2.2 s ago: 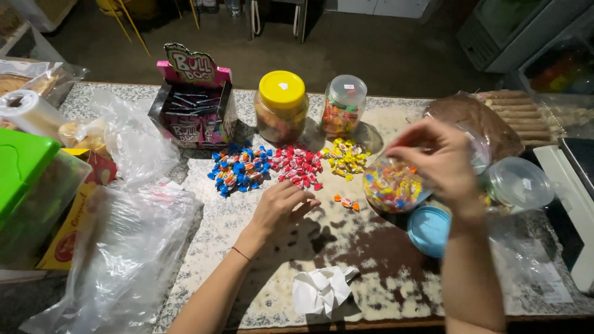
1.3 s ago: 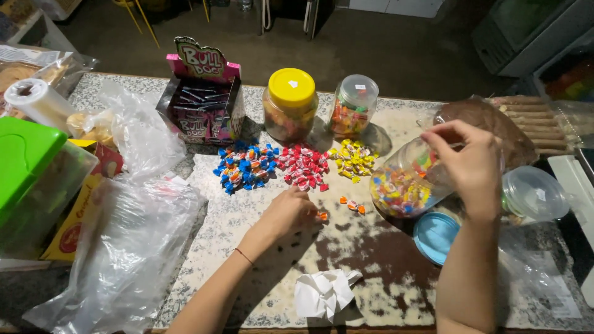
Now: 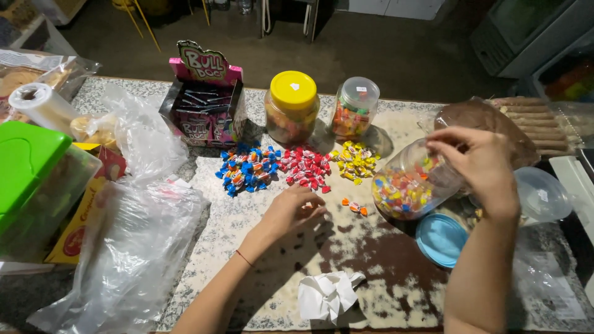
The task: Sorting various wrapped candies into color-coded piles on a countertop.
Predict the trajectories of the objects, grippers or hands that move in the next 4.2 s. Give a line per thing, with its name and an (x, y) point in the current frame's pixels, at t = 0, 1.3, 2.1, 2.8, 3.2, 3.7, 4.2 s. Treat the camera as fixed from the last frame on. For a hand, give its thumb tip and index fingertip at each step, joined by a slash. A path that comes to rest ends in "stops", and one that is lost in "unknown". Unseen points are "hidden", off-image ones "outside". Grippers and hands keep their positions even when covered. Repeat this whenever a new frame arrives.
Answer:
yellow wrapped candy: hidden (323, 217) (314, 227) stops
yellow wrapped candy: hidden hidden hidden (440, 136) (339, 171) (320, 180) (320, 214)
left hand: (325, 211)/(323, 208) (321, 214)/(317, 212) (310, 231)/(307, 220) (316, 203)/(313, 200) (317, 194)/(316, 178) (314, 188)/(317, 177) (321, 219)/(313, 214)
right hand: (430, 150)/(428, 138) (424, 166)/(423, 166) (416, 219)/(397, 195) (446, 147)/(447, 132) (350, 169)/(342, 160) (330, 179)/(324, 170) (426, 181)/(419, 172)

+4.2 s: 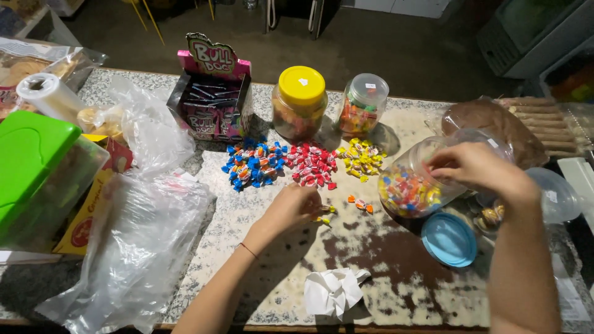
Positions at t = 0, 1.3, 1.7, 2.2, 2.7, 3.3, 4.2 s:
blue wrapped candy: hidden (447, 149) (361, 171) (332, 187) (329, 208) (328, 211) (327, 221)
left hand: (326, 215)/(318, 210) (325, 215)/(326, 206) (330, 202)/(331, 192) (327, 189)/(331, 184) (331, 202)/(325, 205) (312, 209)/(317, 207) (328, 219)/(328, 216)
right hand: (433, 179)/(426, 170) (449, 157)/(447, 150) (370, 176)/(356, 161) (340, 194)/(327, 172) (423, 151)/(422, 135) (410, 201)/(408, 181) (424, 181)/(432, 176)

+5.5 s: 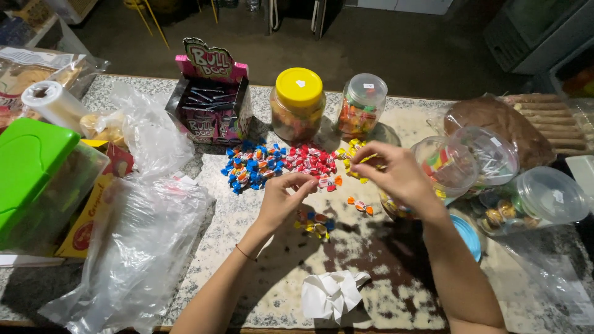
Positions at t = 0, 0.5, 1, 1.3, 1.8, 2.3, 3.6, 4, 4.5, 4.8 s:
orange wrapped candy: (327, 182) (325, 211) stops
yellow wrapped candy: hidden hidden hidden hidden (430, 129) (326, 181) (325, 206) stops
yellow wrapped candy: hidden hidden hidden hidden hidden hidden hidden hidden (443, 157) (394, 157)
left hand: (319, 183)/(321, 180) (317, 205)/(312, 210) (319, 211)/(314, 210) (319, 212)/(316, 210) (324, 204)/(319, 203) (324, 190)/(322, 178) (305, 204)/(308, 206) (309, 207)/(309, 202) (307, 200)/(314, 196) (317, 194)/(322, 187)
right hand: (355, 171)/(350, 159) (432, 184)/(424, 176) (413, 191)/(414, 177) (415, 182)/(418, 172) (436, 136)/(434, 117) (339, 177)/(328, 171) (422, 202)/(423, 189) (416, 207)/(420, 188) (452, 162)/(441, 151) (408, 168)/(401, 149)

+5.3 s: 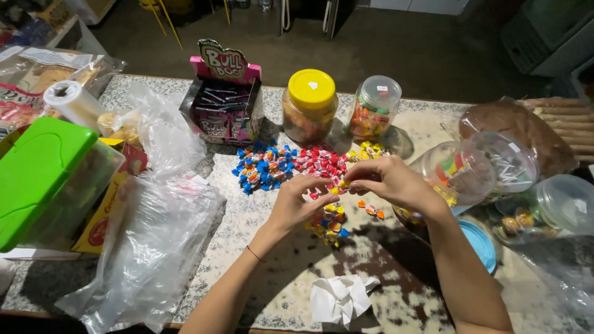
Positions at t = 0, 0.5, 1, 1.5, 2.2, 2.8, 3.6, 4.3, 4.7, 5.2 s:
yellow wrapped candy: (340, 186) (338, 191) (312, 214) (315, 216) (315, 216) (315, 216) hidden hidden hidden hidden
orange wrapped candy: hidden hidden hidden hidden hidden (409, 166) (340, 207) (338, 220) stops
left hand: (337, 196)/(333, 182) (331, 195)/(328, 194) (307, 213)/(299, 218) (323, 199)/(308, 207) (329, 201)/(315, 208) (329, 190)/(333, 191) (343, 207)/(338, 206) (333, 222)/(321, 221) (341, 223)/(331, 218) (343, 221)/(332, 213)
right hand: (351, 185)/(342, 181) (358, 177)/(351, 171) (448, 184)/(441, 178) (433, 214)/(441, 195) (434, 226)/(438, 191) (414, 178)/(403, 155) (415, 164)/(413, 150) (425, 223)/(429, 206) (427, 192)/(430, 183) (483, 182)/(459, 181)

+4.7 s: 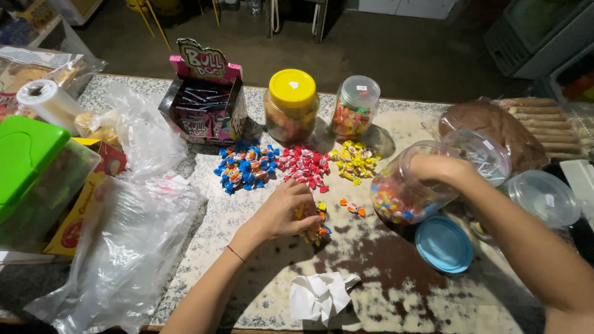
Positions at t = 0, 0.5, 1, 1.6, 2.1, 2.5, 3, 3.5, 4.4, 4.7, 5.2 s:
yellow wrapped candy: hidden (427, 155) (345, 171) (318, 195) (296, 234) (292, 240) stops
orange wrapped candy: hidden hidden hidden hidden hidden hidden hidden hidden hidden (423, 153) (330, 188)
left hand: (320, 220)/(310, 215) (321, 217)/(312, 210) (319, 202)/(316, 195) (313, 191)/(313, 189) (301, 216)/(292, 226) (307, 214)/(303, 205) (307, 208)/(306, 200) (310, 205)/(307, 202) (308, 206)/(307, 200) (308, 204)/(307, 199) (314, 204)/(312, 198)
right hand: (405, 188)/(410, 179) (455, 176)/(433, 176) (363, 181)/(366, 185) (333, 195)/(330, 182) (424, 185)/(418, 179) (411, 217)/(417, 191) (412, 217)/(424, 189) (426, 184)/(423, 180) (414, 204)/(420, 184) (433, 164)/(438, 164) (342, 187)/(338, 187)

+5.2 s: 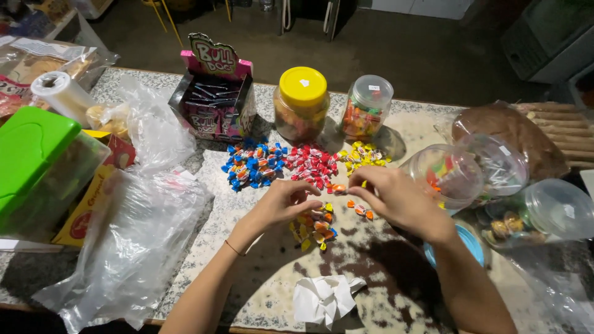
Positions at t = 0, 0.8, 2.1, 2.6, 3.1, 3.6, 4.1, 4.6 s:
orange wrapped candy: (339, 189) (323, 197) hidden hidden (308, 219) (308, 219) hidden hidden
orange wrapped candy: hidden hidden hidden (432, 176) (380, 161) (325, 181) (324, 229) (327, 222)
left hand: (321, 205)/(320, 198) (322, 202)/(321, 199) (328, 234)/(320, 228) (331, 229)/(321, 220) (325, 197)/(326, 190) (320, 189)/(325, 182) (322, 226)/(311, 225) (316, 219)/(314, 213)
right hand: (351, 189)/(347, 189) (339, 193)/(334, 188) (420, 219)/(425, 206) (434, 181)/(438, 181) (393, 164)/(391, 157) (336, 182)/(331, 178) (441, 155)/(441, 164) (430, 210)/(418, 193)

